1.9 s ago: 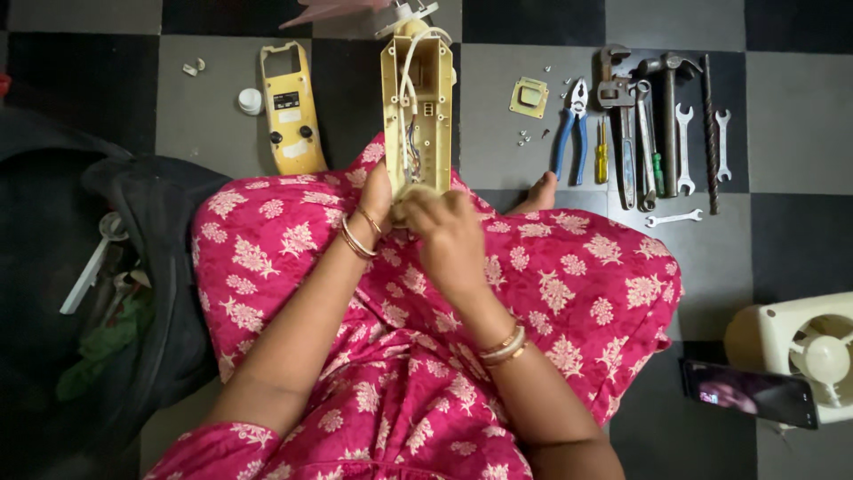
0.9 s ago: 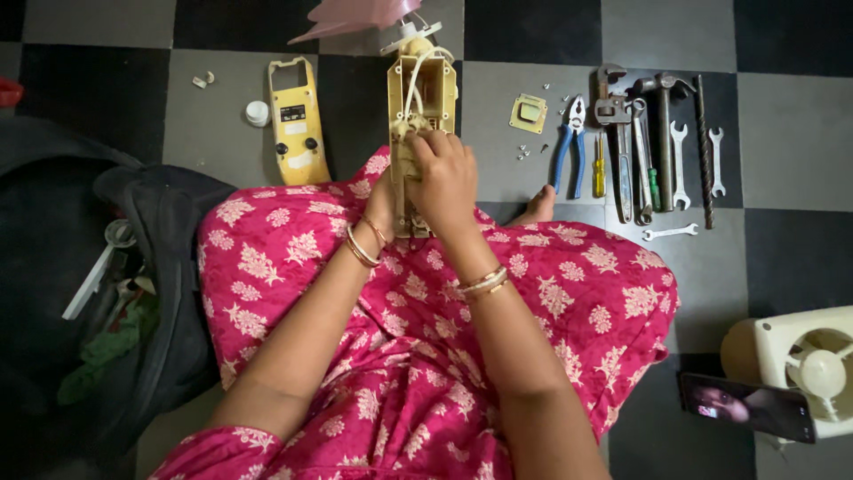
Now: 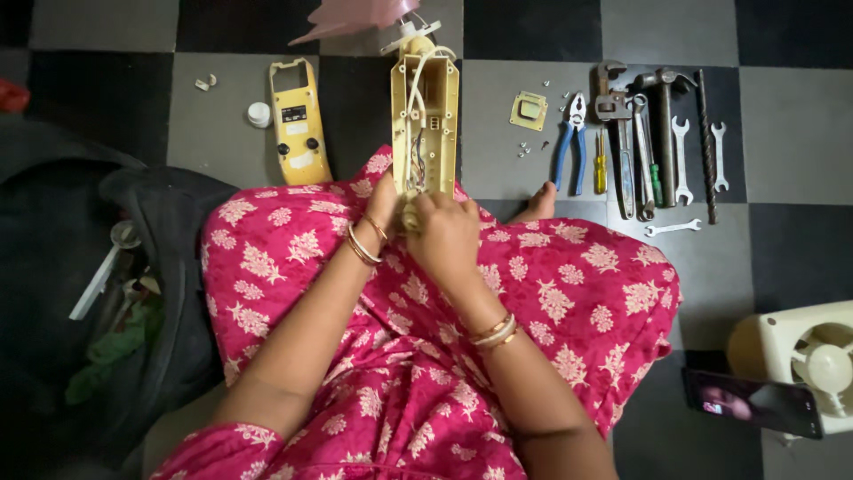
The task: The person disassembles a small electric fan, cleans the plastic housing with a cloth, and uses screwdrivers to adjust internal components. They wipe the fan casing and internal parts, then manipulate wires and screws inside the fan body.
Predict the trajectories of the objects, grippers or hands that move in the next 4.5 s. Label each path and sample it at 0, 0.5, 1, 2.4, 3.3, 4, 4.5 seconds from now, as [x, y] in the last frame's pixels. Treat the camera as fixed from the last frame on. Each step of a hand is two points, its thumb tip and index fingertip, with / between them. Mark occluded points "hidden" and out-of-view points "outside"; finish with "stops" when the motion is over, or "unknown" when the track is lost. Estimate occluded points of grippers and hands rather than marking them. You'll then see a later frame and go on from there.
tan cleaning cloth: [412, 213] [405, 225] [425, 241] [495, 167] stops
yellow-handled screwdriver: [601, 168] [601, 168] hidden [614, 130] [458, 222] [468, 217] [467, 219]
right hand: [420, 211]/[417, 200] [408, 251]/[389, 234] [449, 251]/[416, 230] [603, 147]/[608, 150] [468, 238]/[469, 221] stops

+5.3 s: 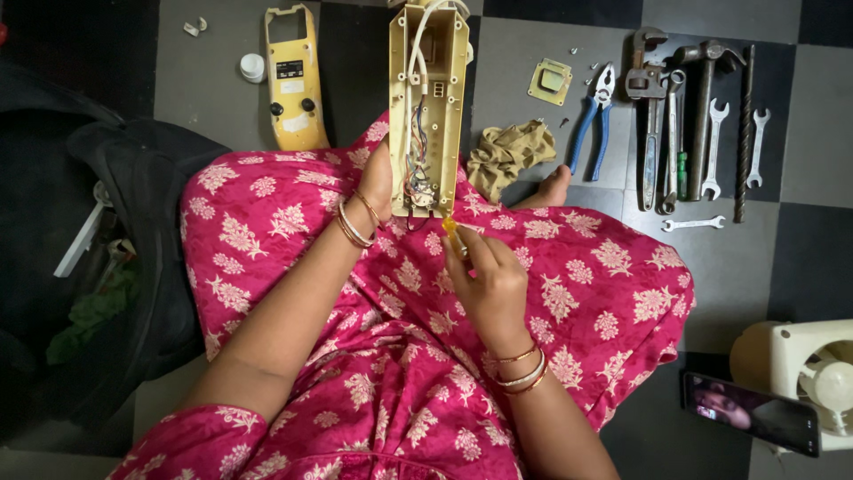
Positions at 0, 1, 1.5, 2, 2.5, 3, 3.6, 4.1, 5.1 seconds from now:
cream electric fan body with pink blades: [426, 105] [427, 106] [426, 106] [426, 107] [428, 109] [429, 110] [434, 110] [431, 112] [413, 122]
yellow-handled screwdriver: [453, 233] [454, 233] [447, 246] [454, 239] [443, 232] [440, 226] [445, 233] [574, 135] [615, 157]
right hand: [449, 244]/[460, 227] [450, 242]/[464, 230] [440, 255]/[460, 268] [447, 240]/[460, 249] [441, 235]/[455, 259] [439, 232]/[450, 241] [448, 242]/[449, 241] [581, 180]/[581, 161] [634, 151]/[651, 146]

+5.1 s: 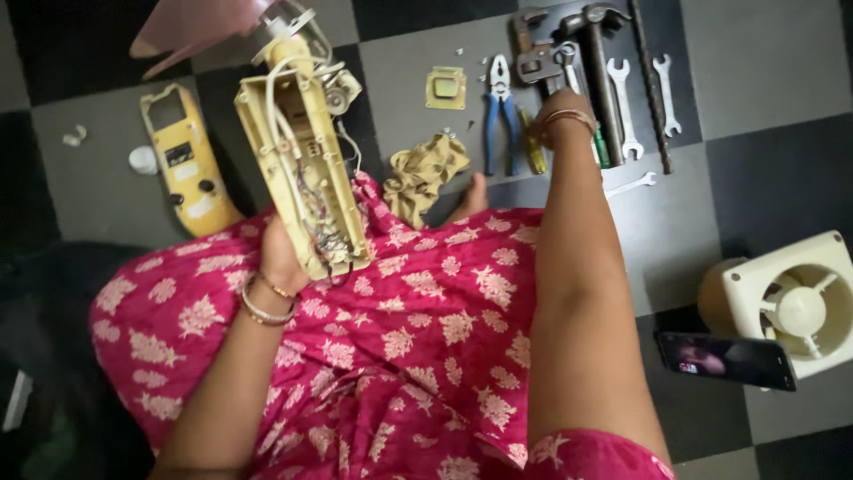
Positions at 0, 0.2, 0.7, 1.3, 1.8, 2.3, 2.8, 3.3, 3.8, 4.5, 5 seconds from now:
cream electric fan body with pink blades: [301, 167] [299, 161] [309, 159] [297, 152] [307, 138] [313, 138] [311, 143] [324, 140] [304, 135] [303, 138] [310, 145]
green-handled screwdriver: [600, 144] [600, 144] [561, 117] [477, 58] [368, 283] [359, 322] [353, 316] [355, 315] [351, 323] [347, 320] [351, 302]
left hand: [293, 194]/[322, 190] [293, 193]/[318, 189] [302, 191]/[326, 188] [292, 183]/[330, 180] [286, 169]/[313, 175] [293, 169]/[315, 177] [289, 171]/[314, 177] [292, 152]/[316, 158] [259, 166]/[313, 152] [255, 171]/[313, 148] [259, 180]/[313, 154]
right hand: [548, 120]/[564, 109] [617, 103]/[632, 93] [607, 120]/[618, 109] [496, 72]/[504, 63] [387, 283]/[400, 265] [356, 323]/[370, 320] [349, 315]/[361, 312] [351, 314]/[361, 310] [351, 314]/[364, 312] [349, 309]/[363, 306] [360, 284]/[373, 299]

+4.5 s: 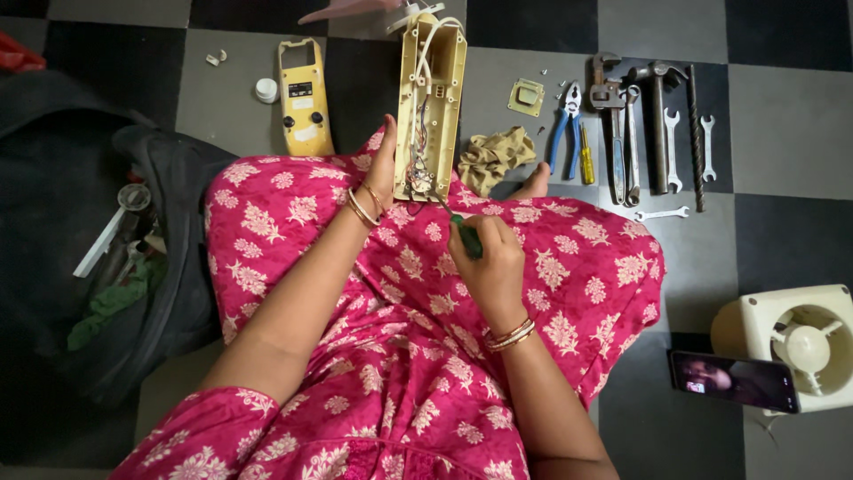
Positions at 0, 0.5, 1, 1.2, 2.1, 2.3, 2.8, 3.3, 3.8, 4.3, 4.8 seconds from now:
cream electric fan body with pink blades: [428, 105] [429, 114] [431, 116] [428, 117] [433, 118] [429, 117] [430, 112] [431, 108] [435, 84] [441, 81] [441, 80]
green-handled screwdriver: [461, 227] [462, 219] [461, 227] [455, 229] [444, 223] [446, 222] [477, 199] [472, 183] [474, 222] [440, 224] [442, 226]
left hand: [387, 117]/[427, 120] [387, 126]/[422, 127] [390, 129]/[420, 130] [388, 129]/[418, 128] [390, 128]/[421, 128] [389, 128]/[420, 129] [385, 127]/[417, 126] [390, 123]/[429, 126] [391, 119]/[422, 120] [400, 129]/[428, 128] [408, 141]/[425, 131]
right hand: [454, 228]/[468, 227] [469, 209]/[465, 234] [457, 232]/[473, 249] [459, 241]/[472, 254] [455, 240]/[460, 233] [457, 232]/[462, 232] [469, 199]/[473, 193] [466, 187]/[473, 174] [452, 221]/[459, 207] [417, 208]/[429, 193] [421, 213]/[426, 215]

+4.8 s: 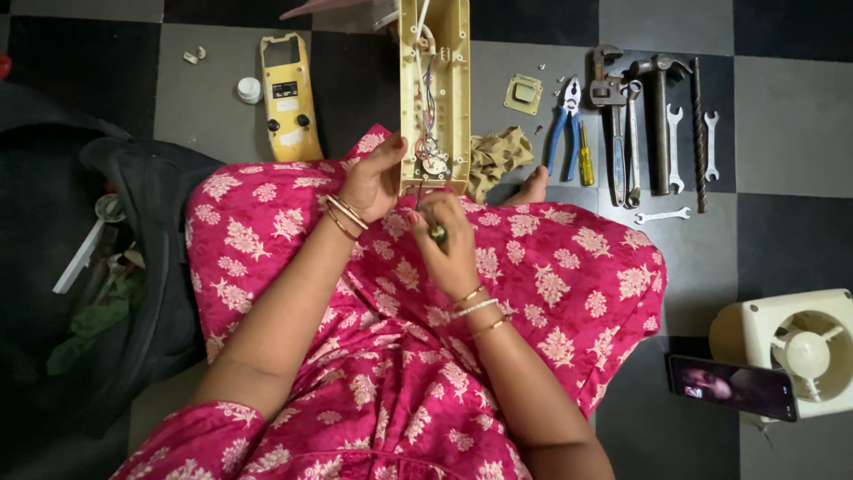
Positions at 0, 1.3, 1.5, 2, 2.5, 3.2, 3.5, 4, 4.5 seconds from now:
cream electric fan body with pink blades: [435, 77] [432, 85] [433, 85] [432, 83] [430, 84] [428, 100] [429, 114] [430, 117] [422, 115]
green-handled screwdriver: [437, 232] [435, 251] [432, 251] [493, 295] [535, 320] [476, 119] [475, 99] [462, 99] [470, 124]
right hand: [415, 219]/[421, 221] [411, 244]/[406, 245] [410, 245]/[408, 248] [467, 300]/[457, 306] [500, 326]/[484, 290] [473, 123]/[490, 93] [467, 102]/[484, 76] [461, 108]/[479, 84] [469, 128]/[475, 120]

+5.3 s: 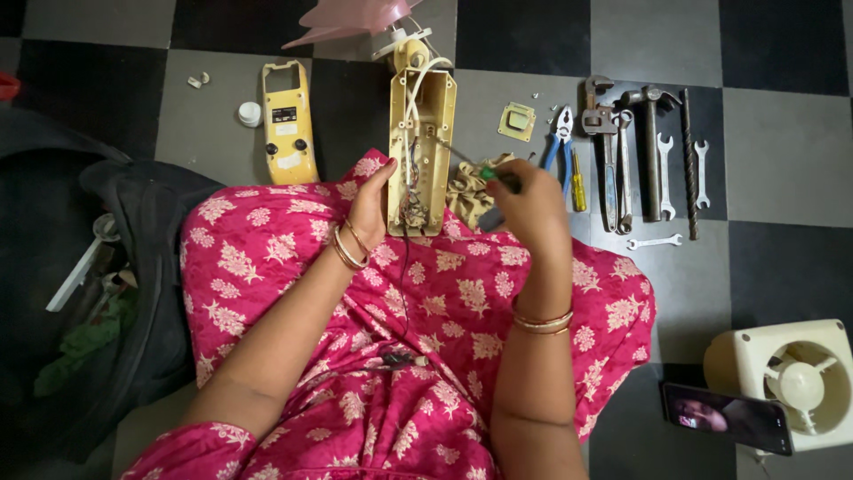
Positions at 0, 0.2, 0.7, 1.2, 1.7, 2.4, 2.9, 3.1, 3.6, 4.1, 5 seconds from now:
green-handled screwdriver: [493, 176] [476, 165] [484, 168] [480, 172] [477, 170] [483, 169] [482, 174] [482, 153] [435, 158] [440, 153] [420, 146]
left hand: [392, 163]/[411, 161] [391, 163]/[414, 161] [392, 161]/[412, 160] [392, 162]/[413, 159] [392, 163]/[416, 160] [391, 162]/[409, 162] [393, 161]/[416, 160] [391, 160]/[420, 158] [373, 154]/[414, 159] [387, 160]/[416, 159] [388, 167]/[412, 164]
right hand: [494, 180]/[499, 169] [474, 172]/[480, 162] [482, 175]/[486, 164] [479, 177]/[483, 164] [479, 174]/[481, 161] [486, 173]/[481, 170] [482, 180]/[485, 171] [474, 166]/[475, 151] [421, 144]/[427, 143] [423, 135]/[417, 144] [413, 144]/[422, 143]

